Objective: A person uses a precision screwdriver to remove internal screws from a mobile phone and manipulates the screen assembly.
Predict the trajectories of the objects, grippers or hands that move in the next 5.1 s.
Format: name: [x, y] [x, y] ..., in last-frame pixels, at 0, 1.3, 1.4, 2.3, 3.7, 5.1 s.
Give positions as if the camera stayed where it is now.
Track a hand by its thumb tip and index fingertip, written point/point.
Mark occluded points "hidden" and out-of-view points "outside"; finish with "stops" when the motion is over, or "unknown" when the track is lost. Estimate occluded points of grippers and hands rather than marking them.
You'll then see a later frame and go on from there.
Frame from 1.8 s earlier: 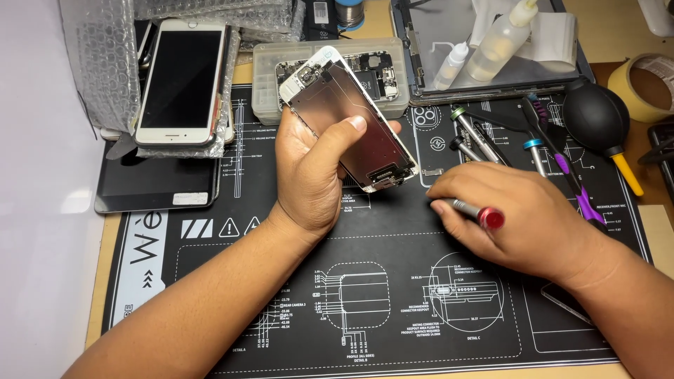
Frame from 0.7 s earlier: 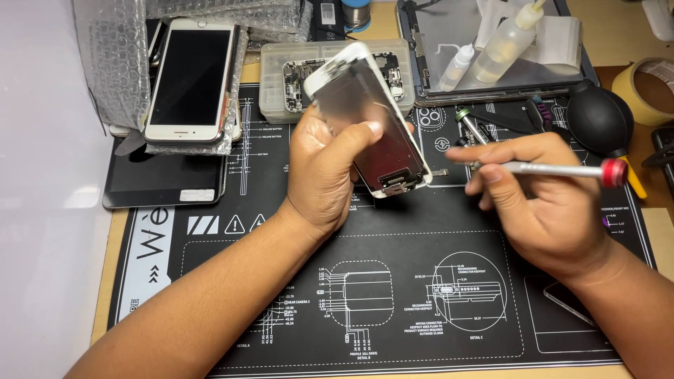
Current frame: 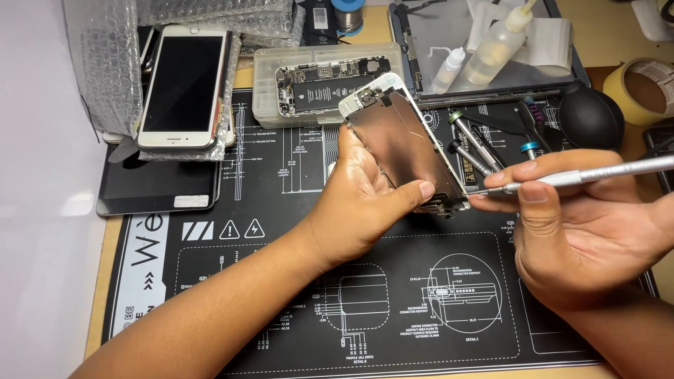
white phone screen assembly with metal backplate: [404, 144] [403, 144] [405, 144] [399, 140] [359, 116] [369, 116]
silver precision screwdriver with red cap: [584, 176] [574, 159] [572, 156] [566, 151] [489, 152] [520, 190]
left hand: [427, 184]/[380, 155] [427, 181]/[383, 150] [426, 181]/[383, 149] [420, 175]/[382, 141] [356, 119]/[349, 97] [332, 104]/[338, 89]
right hand: [530, 172]/[633, 159] [525, 165]/[658, 126] [539, 168]/[662, 125] [528, 161]/[648, 119] [463, 172]/[520, 87] [472, 179]/[464, 179]

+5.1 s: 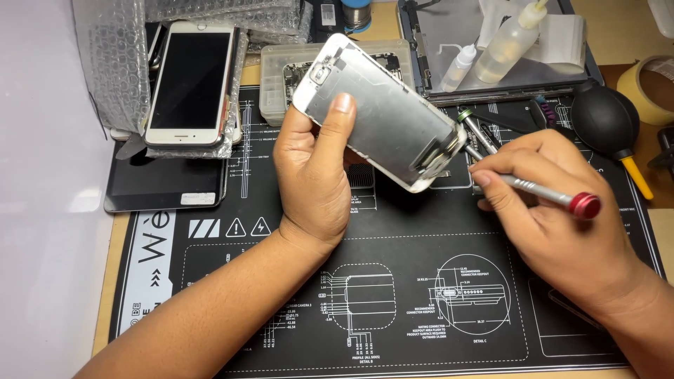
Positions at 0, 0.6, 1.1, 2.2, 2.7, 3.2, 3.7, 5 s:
white phone screen assembly with metal backplate: [379, 113] [457, 89] [419, 116] [417, 127] [414, 126] [412, 126] [410, 123] [357, 94]
silver precision screwdriver with red cap: [533, 188] [608, 132] [597, 148] [598, 172] [584, 160] [574, 153] [572, 149] [477, 173]
left hand: [342, 100]/[348, 84] [411, 143]/[376, 81] [440, 164]/[428, 115] [459, 193]/[426, 152] [453, 188]/[421, 148] [451, 186]/[420, 143] [449, 181]/[417, 141] [408, 139]/[368, 115]
right hand: [483, 177]/[474, 178] [540, 139]/[667, 113] [548, 145]/outside [535, 165]/outside [550, 177]/outside [540, 164]/[669, 101] [531, 153]/[660, 97] [456, 194]/[495, 143]

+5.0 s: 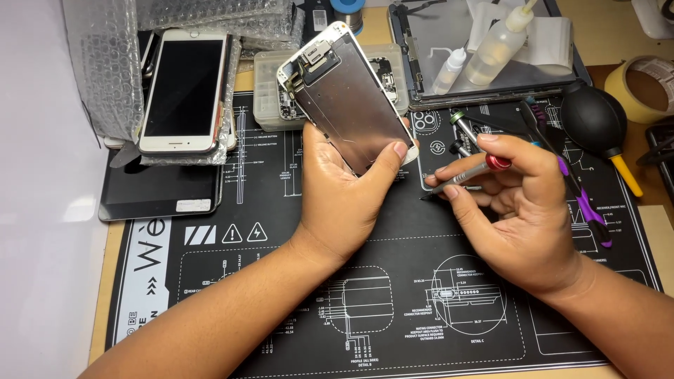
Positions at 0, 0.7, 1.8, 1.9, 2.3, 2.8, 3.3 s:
white phone screen assembly with metal backplate: [348, 101] [346, 101] [347, 101] [348, 100] [367, 117] [420, 171] [419, 171]
silver precision screwdriver with red cap: [468, 176] [455, 233] [483, 210] [495, 198] [572, 165] [588, 182] [584, 189]
left hand: [399, 144]/[359, 122] [398, 144]/[356, 124] [396, 145]/[359, 119] [397, 146]/[357, 121] [395, 136]/[376, 107] [447, 196]/[419, 152] [451, 197]/[422, 150]
right hand: [448, 197]/[484, 147] [427, 225]/[421, 211] [443, 208]/[423, 195] [449, 200]/[440, 180] [509, 152]/[547, 123] [535, 172]/[647, 165] [537, 178]/[630, 169]

